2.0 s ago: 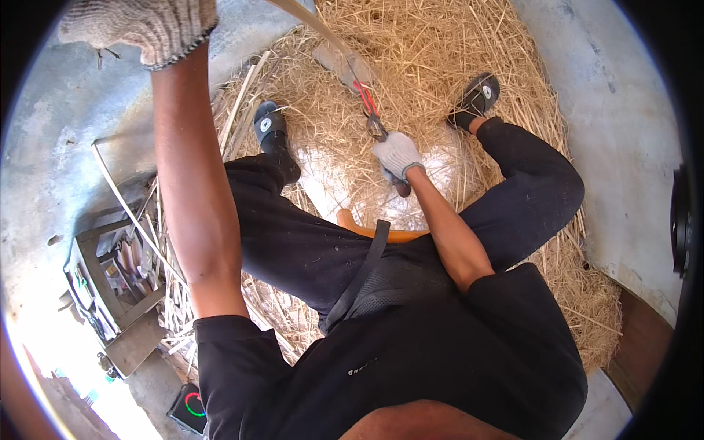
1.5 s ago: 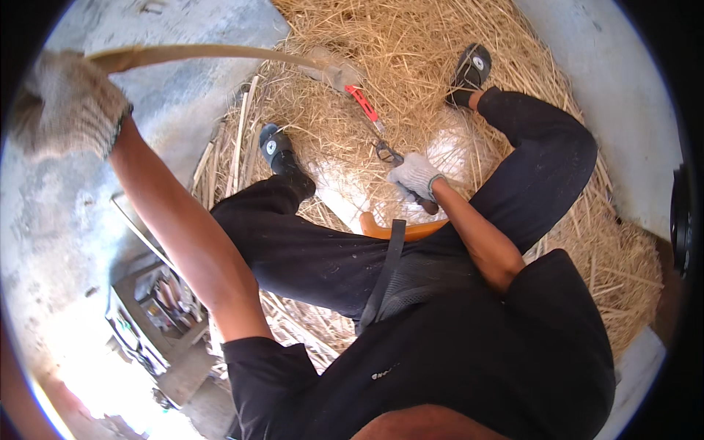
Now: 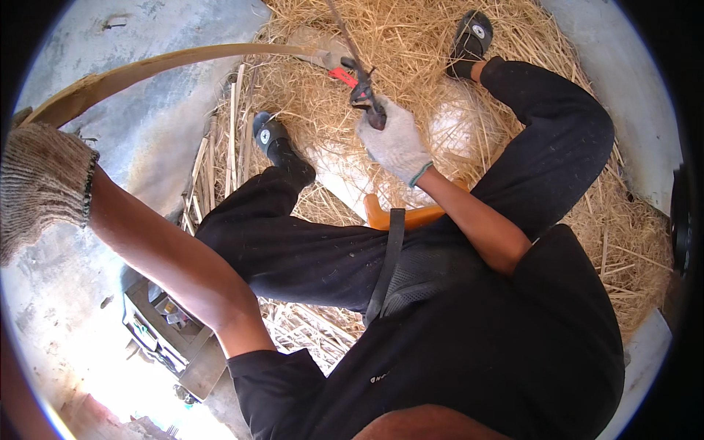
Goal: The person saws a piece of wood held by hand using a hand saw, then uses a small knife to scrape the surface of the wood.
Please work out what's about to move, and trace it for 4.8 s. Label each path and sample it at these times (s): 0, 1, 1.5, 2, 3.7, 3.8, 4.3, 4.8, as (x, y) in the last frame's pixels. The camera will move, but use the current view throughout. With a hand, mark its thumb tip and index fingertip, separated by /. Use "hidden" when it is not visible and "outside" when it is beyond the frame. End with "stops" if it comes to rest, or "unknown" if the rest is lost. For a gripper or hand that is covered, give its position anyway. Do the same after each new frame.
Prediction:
long bamboo strip: (165, 63) (163, 69) (166, 62) (158, 57) (167, 45) (161, 57) stops
long dark-handled saw blade: (361, 81) (338, 90) (373, 106) (355, 95) (368, 93) (363, 92) (355, 92) (325, 50)
left hand: (37, 141)/(32, 153) (37, 148)/(28, 154) (41, 134)/(32, 139) (41, 128)/(33, 132) (48, 99)/(36, 105) (46, 104)/(35, 110) (41, 110)/(29, 115) (62, 132)/(42, 128)
right hand: (360, 119)/(364, 115) (363, 129)/(370, 127) (383, 130)/(389, 137) (373, 124)/(378, 130) (374, 115)/(382, 124) (375, 115)/(383, 125) (364, 114)/(366, 111) (335, 86)/(340, 78)

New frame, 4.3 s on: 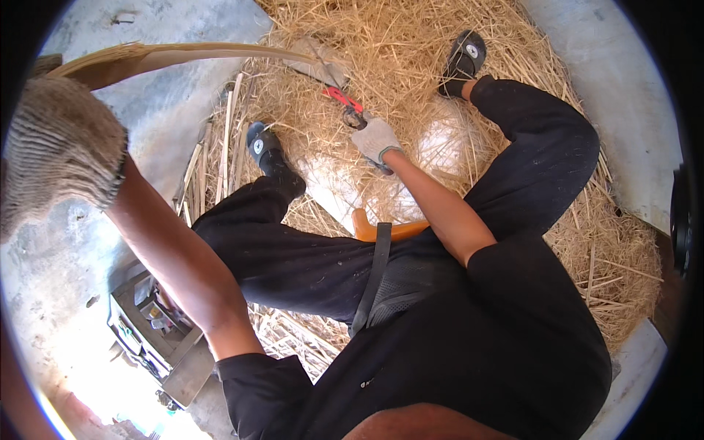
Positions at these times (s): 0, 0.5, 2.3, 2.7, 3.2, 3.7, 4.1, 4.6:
long bamboo strip: (171, 53) (166, 54) (210, 16) (201, 24) (187, 32) (188, 35) (195, 25) (195, 28)
long dark-handled saw blade: (350, 108) (325, 65) (367, 100) (355, 77) (353, 63) (346, 80) (352, 71) (358, 87)
right hand: (358, 129)/(360, 127) (332, 101)/(337, 93) (373, 133)/(380, 140) (356, 126)/(361, 130) (351, 124)/(355, 126) (355, 124)/(353, 115) (361, 117)/(370, 129) (363, 127)/(372, 136)

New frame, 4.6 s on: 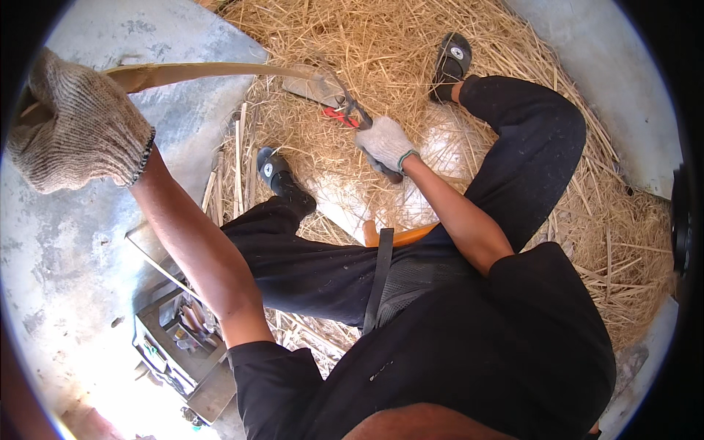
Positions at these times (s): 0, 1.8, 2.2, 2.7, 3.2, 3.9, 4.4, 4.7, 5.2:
long bamboo strip: (192, 70) (192, 67) (195, 67) (179, 82) (175, 90) (176, 114) (165, 129) (178, 117) (279, 60)
long dark-handled saw blade: (350, 104) (355, 98) (338, 107) (339, 93) (345, 87) (345, 48) (608, 129) (560, 175) hidden
right hand: (358, 141)/(368, 149) (363, 130)/(370, 135) (348, 125)/(360, 130) (343, 132)/(348, 132) (345, 127)/(349, 127) (341, 87)/(354, 104) (589, 142)/(588, 152) (554, 167)/(559, 174) (421, 5)/outside

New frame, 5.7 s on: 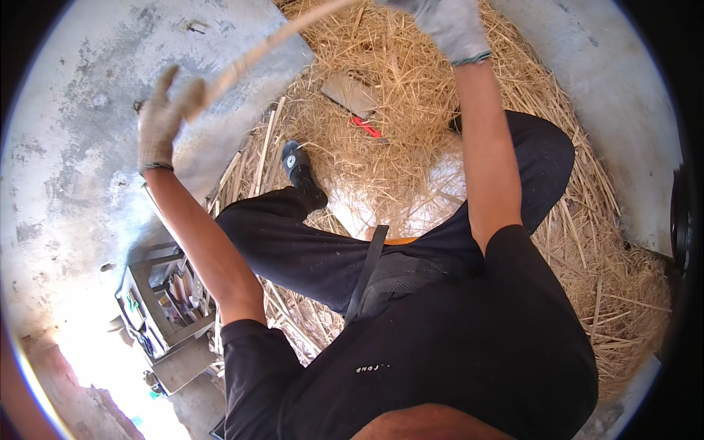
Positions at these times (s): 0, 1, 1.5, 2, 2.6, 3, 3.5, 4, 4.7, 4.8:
long bamboo strip: (286, 32) (234, 112) (208, 95) (163, 66) (287, 54) (247, 69) (252, 118) (258, 119) (244, 140) (232, 149)
small red utility knife: (366, 128) (366, 128) (361, 125) (370, 90) (377, 168) (386, 150) (349, 81) (314, 108) (370, 109) (349, 101)
left hand: (184, 75)/(165, 67) (146, 44)/(155, 44) unknown
right hand: outside (346, 121)/(345, 115) (372, 137)/(376, 132) (371, 110)/(370, 111) (392, 147)/(402, 147) (389, 162)/(397, 165) (364, 108)/(360, 105) (323, 129)/(334, 126) (369, 112)/(379, 113) (357, 115)/(365, 120)

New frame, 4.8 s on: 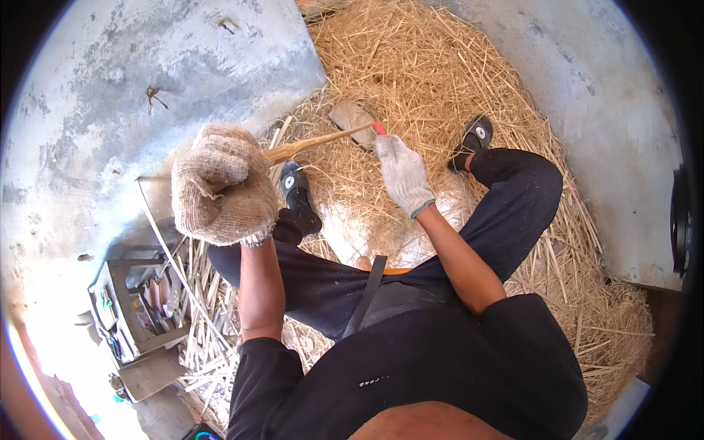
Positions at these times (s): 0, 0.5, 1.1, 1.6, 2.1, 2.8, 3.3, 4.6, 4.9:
long bamboo strip: (297, 146) (299, 151) (295, 145) (273, 146) (285, 143) (281, 131) (284, 139) (287, 149) (283, 143)
small red utility knife: (378, 129) (359, 138) (365, 134) (373, 121) (373, 134) (395, 153) (333, 148) (354, 144) (333, 159)
left hand: (266, 181)/(256, 154) (263, 191)/(257, 164) (249, 196)/(250, 165) (187, 196)/(191, 156) (195, 191)/(210, 158) (216, 188)/(198, 153) (218, 203)/(205, 161) (268, 204)/(247, 165) (265, 199)/(241, 164)
right hand: (378, 143)/(381, 149) (361, 152)/(370, 153) (372, 145)/(380, 150) (372, 127)/(379, 139) (378, 136)/(378, 151) (391, 148)/(400, 158) (335, 162)/(345, 164) (354, 154)/(364, 169) (332, 171)/(342, 175)

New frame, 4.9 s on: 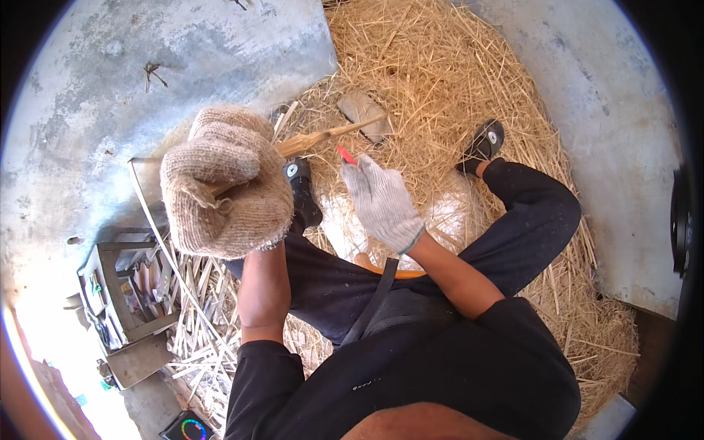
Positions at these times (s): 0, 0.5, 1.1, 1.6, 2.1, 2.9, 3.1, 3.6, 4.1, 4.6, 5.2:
long bamboo strip: (308, 141) (319, 134) (316, 139) (275, 136) (296, 123) (299, 116) (308, 106) (292, 122) (294, 135) (295, 130) (309, 123)
small red utility knife: (345, 155) (353, 148) (381, 123) (383, 115) (381, 120) (395, 101) (404, 152) (356, 133) (329, 156) (352, 151) (366, 135)
left hand: (282, 209)/(253, 162) (299, 215)/(271, 167) (272, 193)/(244, 150) (209, 173)/(189, 143) (258, 184)/(215, 166) (211, 158)/(198, 136) (213, 142)/(193, 117) (202, 197)/(198, 125) (195, 186)/(174, 157) (204, 171)/(199, 148) (260, 180)/(235, 142)
right hand: (346, 169)/(353, 172) (353, 163)/(355, 161) (381, 129)/(390, 141) (380, 121)/(388, 133) (390, 121)/(387, 135) (384, 111)/(380, 123) (395, 143)/(402, 145) (368, 134)/(375, 146) (338, 168)/(340, 166) (356, 164)/(359, 170) (364, 155)/(361, 164)

